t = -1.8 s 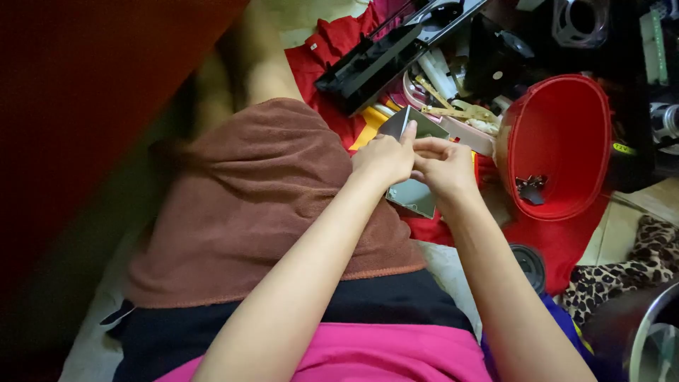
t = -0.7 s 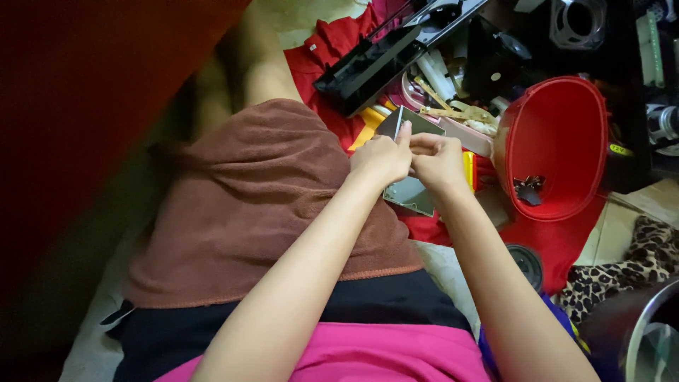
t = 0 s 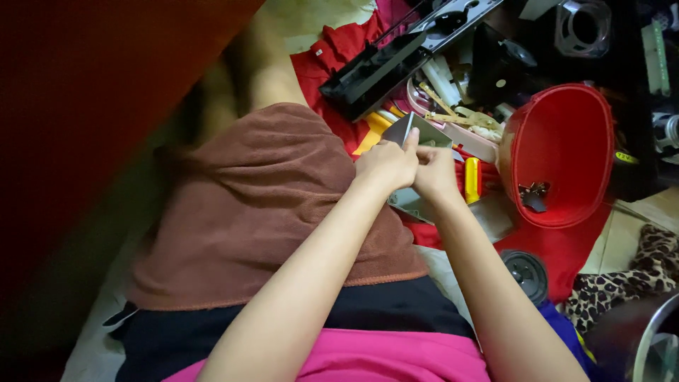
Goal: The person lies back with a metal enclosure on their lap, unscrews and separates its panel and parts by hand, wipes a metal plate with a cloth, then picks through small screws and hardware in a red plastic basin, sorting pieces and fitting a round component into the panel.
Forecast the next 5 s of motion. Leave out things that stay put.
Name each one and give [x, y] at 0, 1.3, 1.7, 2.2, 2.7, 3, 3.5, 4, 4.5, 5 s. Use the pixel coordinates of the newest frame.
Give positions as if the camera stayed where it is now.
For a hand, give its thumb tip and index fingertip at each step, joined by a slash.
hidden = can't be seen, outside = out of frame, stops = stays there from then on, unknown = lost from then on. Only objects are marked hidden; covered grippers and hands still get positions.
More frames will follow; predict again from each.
left hand: [413, 126]/[388, 151] [417, 123]/[389, 149] [417, 125]/[390, 151] [420, 125]/[388, 150] [426, 133]/[392, 151] [424, 142]/[393, 155] [432, 148]/[405, 158] [422, 170]/[427, 159] [411, 168]/[422, 161] [420, 166]/[424, 162]
right hand: [404, 161]/[400, 153] [401, 169]/[402, 156] [411, 159]/[408, 144] [406, 145]/[403, 140] [398, 153]/[395, 152] [390, 173]/[385, 172] [424, 159]/[421, 156] [417, 167]/[419, 162] [414, 173]/[420, 176] [406, 173]/[415, 168]

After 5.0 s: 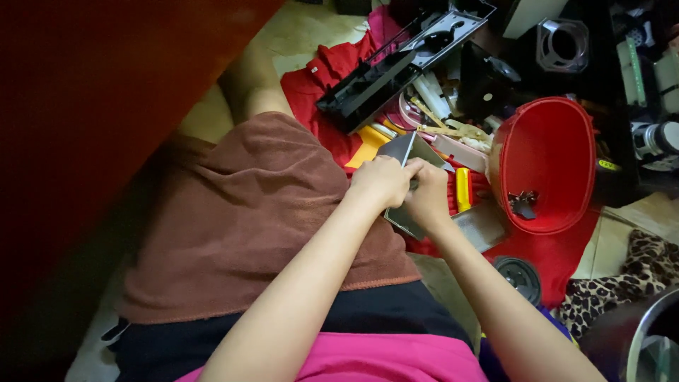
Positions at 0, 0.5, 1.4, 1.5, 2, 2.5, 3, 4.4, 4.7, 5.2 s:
grey open speaker box: [412, 180] [413, 181] [410, 180] [412, 180] [413, 180] [412, 179] [411, 157] [390, 149] [380, 144] [365, 142]
small olive sandpaper piece: hidden hidden hidden hidden hidden hidden [479, 144] [448, 180] [442, 186] [441, 216]
left hand: [406, 173]/[411, 169] [420, 170]/[413, 173] [413, 173]/[418, 168] [416, 167]/[418, 169] [413, 172]/[419, 167] [426, 158]/[409, 167] [384, 159]/[373, 144] [392, 119]/[398, 122] [382, 116]/[390, 117] [447, 141]/[450, 140]
right hand: [394, 180]/[403, 176] [395, 176]/[404, 170] [404, 175]/[410, 169] [399, 179]/[408, 176] [401, 174]/[408, 169] [400, 190]/[411, 188] [490, 155]/[488, 156] [457, 183]/[460, 182] [453, 190]/[453, 191] [446, 219]/[452, 218]

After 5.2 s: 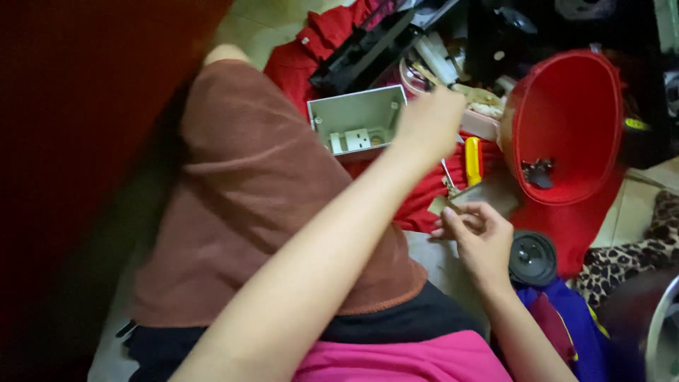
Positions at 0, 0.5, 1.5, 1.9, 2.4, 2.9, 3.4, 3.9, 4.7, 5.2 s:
grey rectangular mesh grille: [488, 196] [476, 200] [414, 173] [419, 161] [410, 131] [399, 127] [402, 129] [413, 138] [410, 131] [406, 135]
small olive sandpaper piece: [440, 206] [484, 206] [486, 169] [487, 149] [445, 149] [400, 149] [399, 142] hidden hidden hidden
left hand: [444, 122]/[448, 121] [457, 178]/[455, 174] [390, 180]/[391, 169] [389, 167]/[389, 156] [430, 151]/[443, 165] [423, 145]/[435, 166] [423, 157]/[434, 174] [425, 163]/[438, 176] [425, 171]/[437, 176] [428, 174]/[442, 174]
right hand: [446, 209]/[452, 207] [488, 216]/[498, 207] [431, 177]/[427, 172] [504, 144]/[508, 145] [428, 145]/[421, 161] [399, 159]/[407, 185] [396, 149]/[412, 180] [425, 134]/[433, 160] [419, 154]/[423, 178] [415, 138]/[418, 172]

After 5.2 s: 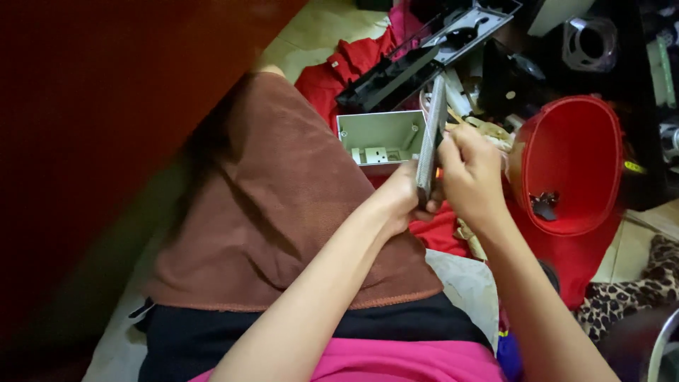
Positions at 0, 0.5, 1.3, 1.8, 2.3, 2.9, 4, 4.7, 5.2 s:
grey rectangular mesh grille: [432, 140] [441, 167] [461, 159] [456, 154] [439, 140] [444, 140] [434, 134] [425, 130] [408, 124]
small olive sandpaper piece: hidden [467, 101] [480, 119] [486, 129] hidden hidden hidden hidden [415, 187]
left hand: [446, 181]/[459, 182] [450, 187]/[463, 183] [451, 189]/[465, 179] [438, 177]/[454, 168] [440, 172]/[452, 160] [437, 178]/[450, 158] [420, 157]/[434, 159] [415, 171]/[426, 149] [406, 154]/[417, 154]
right hand: [445, 137]/[446, 168] [450, 109]/[449, 148] [489, 130]/[482, 156] [472, 136]/[467, 163] [436, 178]/[429, 208] [450, 161]/[448, 188] [439, 170]/[435, 194] [437, 186]/[436, 214] [426, 186]/[430, 201]

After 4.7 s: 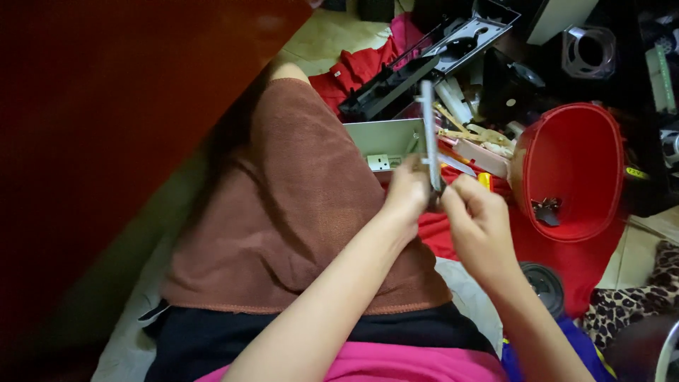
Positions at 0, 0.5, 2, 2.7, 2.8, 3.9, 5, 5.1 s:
grey rectangular mesh grille: [431, 138] [415, 131] [458, 173] [434, 168] [431, 162] [412, 163] [404, 162] [406, 162]
small olive sandpaper piece: hidden [425, 193] [458, 185] [480, 202] [465, 210] [450, 216] [486, 226] [502, 221]
left hand: [421, 178]/[431, 156] [412, 161]/[423, 161] [436, 178]/[438, 171] [417, 173]/[421, 176] [419, 166]/[422, 170] [405, 160]/[385, 170] stops
right hand: [446, 193]/[444, 221] [435, 193]/[439, 208] [469, 185]/[475, 182] [494, 207]/[499, 205] [478, 215]/[484, 211] [462, 219]/[464, 218] [491, 231]/[492, 230] [508, 224]/[509, 225]

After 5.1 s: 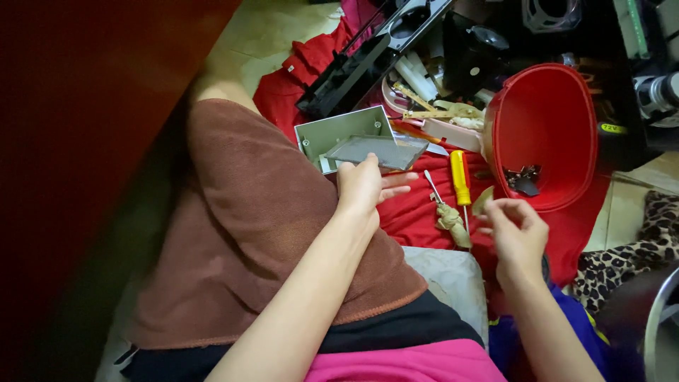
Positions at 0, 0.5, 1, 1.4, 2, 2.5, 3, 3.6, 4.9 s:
small olive sandpaper piece: [483, 201] [519, 180] [472, 179] [524, 168] [515, 181] [517, 192] [565, 132] [438, 152] [437, 163]
red oval plastic basin: [542, 137] [534, 137] [474, 131] [541, 132] stops
silver speaker faceplate with round holes: [414, 21] [414, 21] [414, 21] [414, 21] [425, 3] [418, 13] [505, 50] [443, 203] [445, 214]
long black plastic speaker housing: [361, 68] [361, 68] [361, 68] [361, 68] [367, 50] [359, 52] [376, 51] stops
left hand: [370, 155]/[359, 163] [365, 156]/[363, 164] [365, 155]/[371, 165] [387, 154]/[393, 173] [399, 53]/[402, 31] [403, 48]/[399, 39] [468, 73]/[473, 95] [415, 170]/[435, 197] [411, 167]/[441, 203]
right hand: [489, 203]/[491, 204] [528, 185]/[526, 186] [482, 188]/[474, 191] [531, 174]/[527, 178] [521, 186]/[519, 190] [526, 196]/[526, 198] [579, 139]/[574, 141] [446, 157]/[451, 151] [444, 169]/[451, 170]

